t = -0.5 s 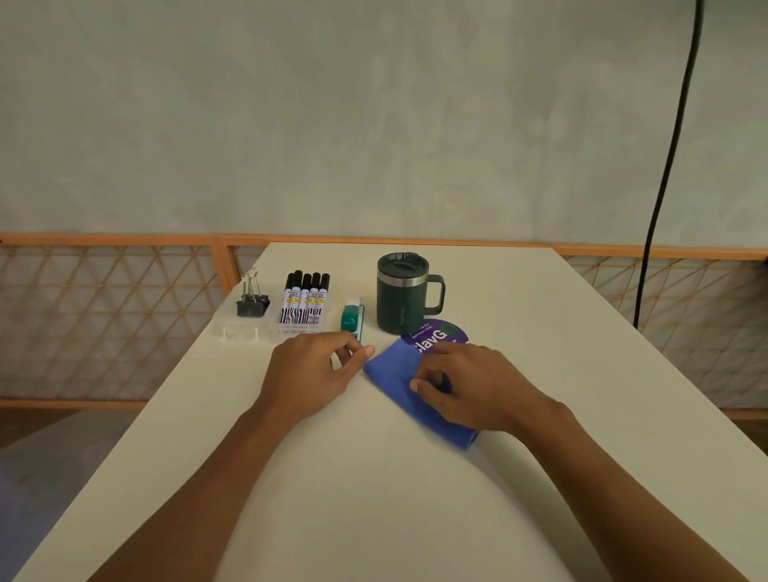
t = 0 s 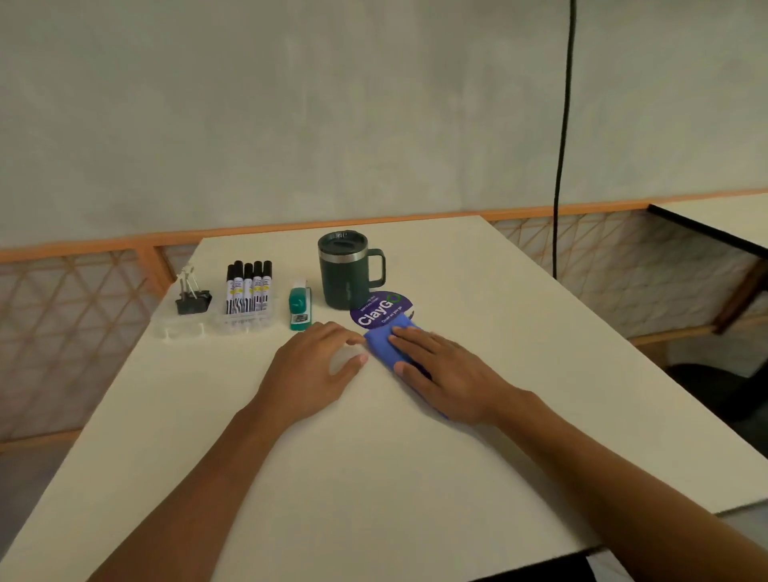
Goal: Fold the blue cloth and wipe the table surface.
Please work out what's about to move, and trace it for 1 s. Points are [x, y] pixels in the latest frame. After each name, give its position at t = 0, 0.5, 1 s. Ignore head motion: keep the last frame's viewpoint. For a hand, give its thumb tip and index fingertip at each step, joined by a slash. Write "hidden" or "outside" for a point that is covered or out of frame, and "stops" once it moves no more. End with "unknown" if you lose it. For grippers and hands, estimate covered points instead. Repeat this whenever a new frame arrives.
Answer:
blue cloth: [406, 356] [553, 374] [637, 397]
left hand: [362, 352]/[362, 338] [388, 367]/[389, 353] [391, 369]/[393, 362]
right hand: [402, 360]/[394, 331] [549, 377]/[541, 345] [634, 404]/[621, 366]

